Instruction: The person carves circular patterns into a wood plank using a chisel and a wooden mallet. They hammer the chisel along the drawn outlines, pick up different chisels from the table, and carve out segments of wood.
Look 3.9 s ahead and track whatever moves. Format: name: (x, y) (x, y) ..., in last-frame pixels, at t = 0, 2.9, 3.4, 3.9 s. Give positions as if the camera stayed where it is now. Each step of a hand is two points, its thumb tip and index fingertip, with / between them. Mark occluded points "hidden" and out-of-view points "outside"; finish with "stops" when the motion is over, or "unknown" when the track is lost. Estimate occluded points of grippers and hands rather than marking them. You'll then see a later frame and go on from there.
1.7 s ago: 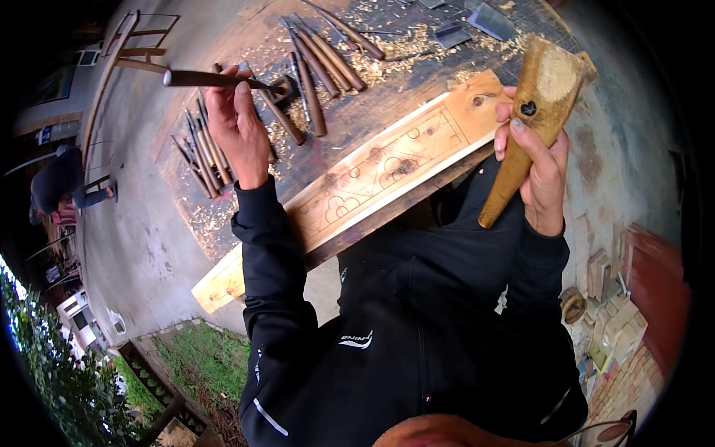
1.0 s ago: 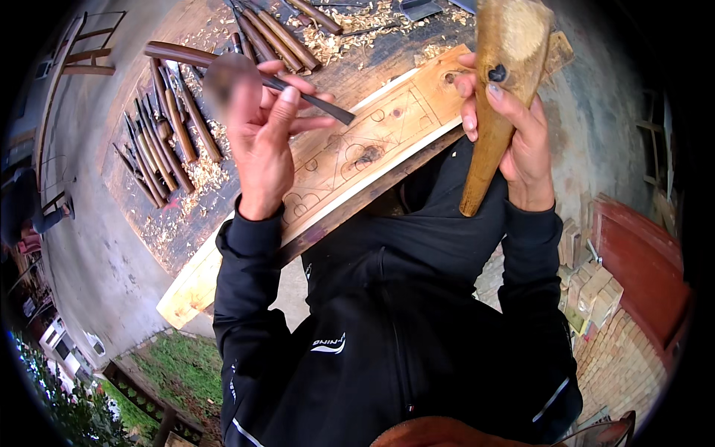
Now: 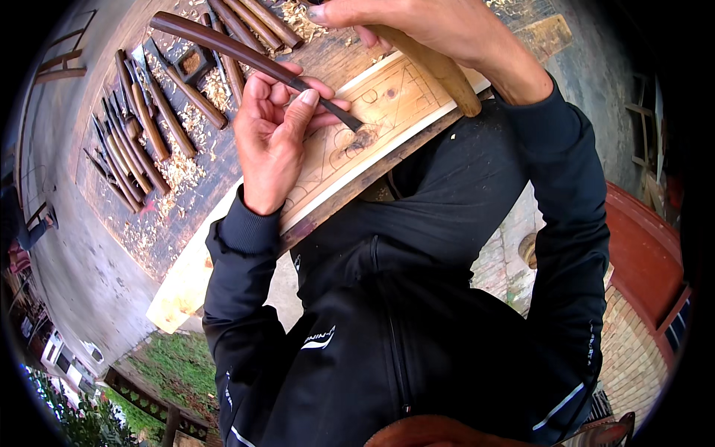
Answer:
long chisel with dark wooden handle: (255, 60) (332, 37) (350, 42) (304, 49)
left hand: (308, 90)/(302, 69) (353, 85)/(358, 75) (359, 95)/(362, 83) (355, 116)/(351, 105)

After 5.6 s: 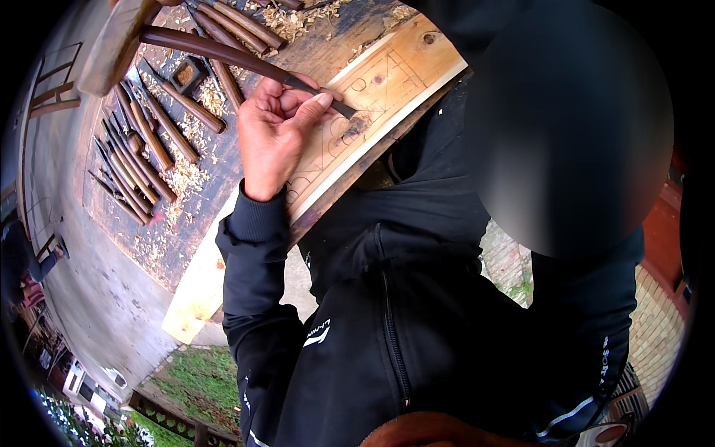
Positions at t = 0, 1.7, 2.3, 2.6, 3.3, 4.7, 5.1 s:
long chisel with dark wooden handle: (248, 61) (234, 60) (253, 53) (251, 52) (261, 47) (332, 75) (358, 82)
wooden mallet: hidden hidden hidden hidden hidden (529, 77) (513, 75)
left hand: (323, 94)/(316, 86) (321, 97)/(308, 81) (334, 101)/(323, 94) (335, 103)/(325, 95) (333, 97)/(325, 88) (354, 118)/(353, 103) (409, 103)/(405, 75)

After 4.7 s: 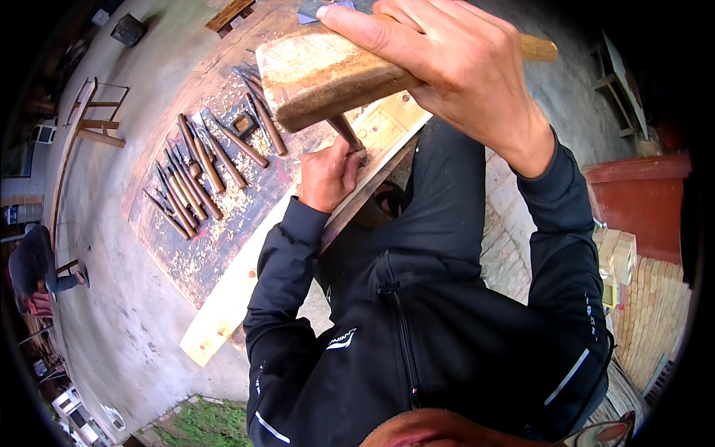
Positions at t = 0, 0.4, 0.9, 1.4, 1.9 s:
long chisel with dark wooden handle: (341, 126) (356, 126) (377, 126) (404, 127) (264, 130)
wooden mallet: (363, 69) (369, 73) (412, 99) (559, 46) (487, 83)
left hand: (357, 155)/(356, 144) (376, 121)/(376, 110) (424, 130)/(403, 145) (424, 137)/(403, 147) (265, 101)/(289, 137)
right hand: (396, 48)/(345, 1) (411, 46)/(344, 11) (451, 86)/(410, 39) (517, 48)/outside (459, 119)/(472, 89)

